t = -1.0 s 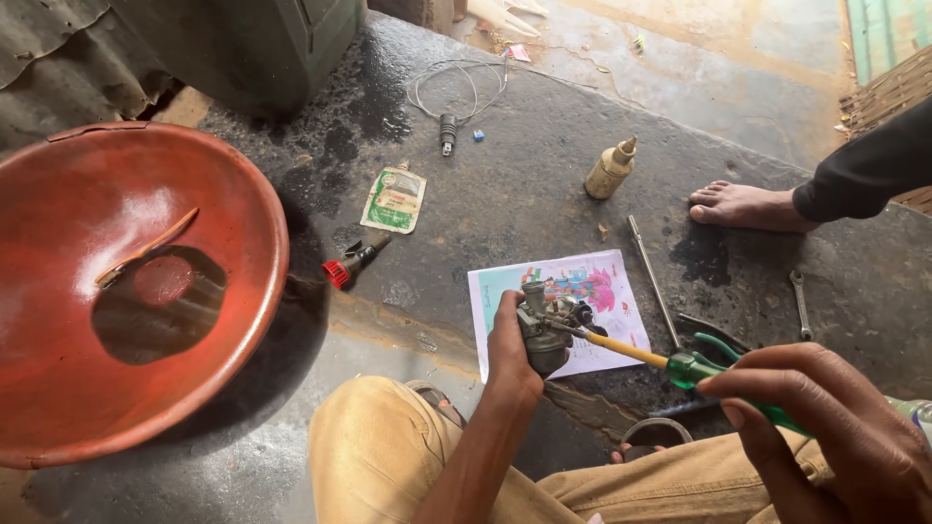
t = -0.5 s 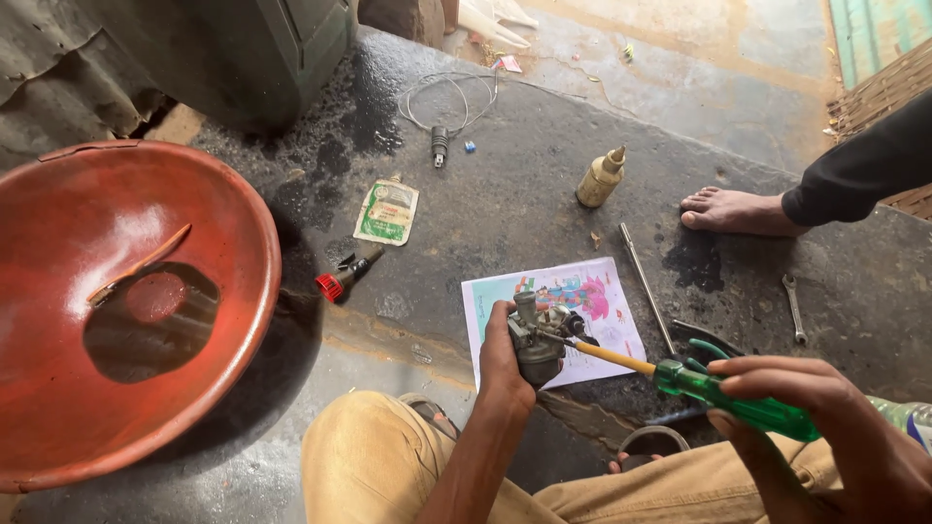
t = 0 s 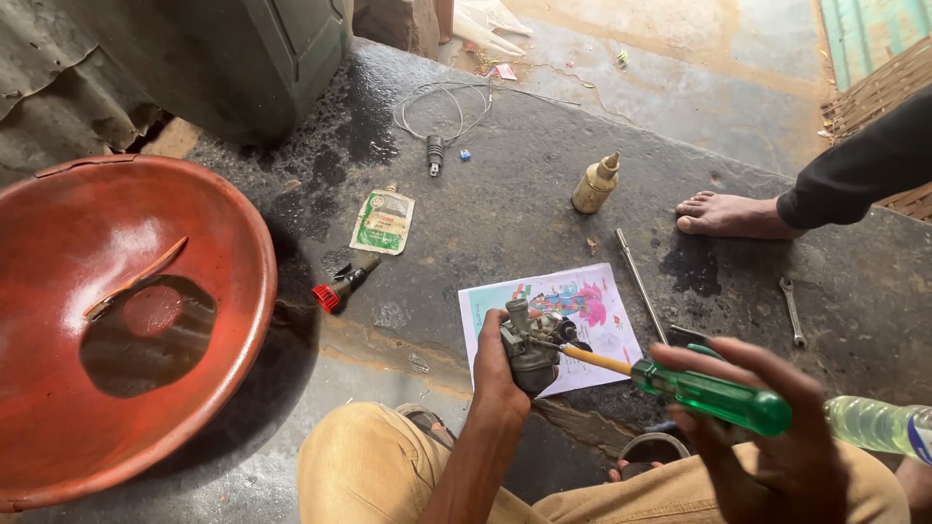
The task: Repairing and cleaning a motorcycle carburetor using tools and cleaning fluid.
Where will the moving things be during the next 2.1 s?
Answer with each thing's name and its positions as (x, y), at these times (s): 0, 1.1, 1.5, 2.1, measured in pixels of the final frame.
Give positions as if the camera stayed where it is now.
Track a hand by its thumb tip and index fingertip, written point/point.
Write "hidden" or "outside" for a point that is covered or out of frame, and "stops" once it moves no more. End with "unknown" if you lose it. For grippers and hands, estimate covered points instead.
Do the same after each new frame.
metal motorcycle carburetor: (533, 345) (464, 309) (475, 318) (504, 317)
green-handled screwdriver with yellow shaft: (655, 378) (580, 354) (581, 347) (568, 348)
left hand: (502, 309)/(536, 309) (428, 265)/(465, 278) (436, 267)/(466, 276) (476, 279)/(506, 291)
right hand: (681, 412)/(709, 354) (554, 361)/(540, 337) (523, 309)/(521, 306) (619, 330)/(608, 327)

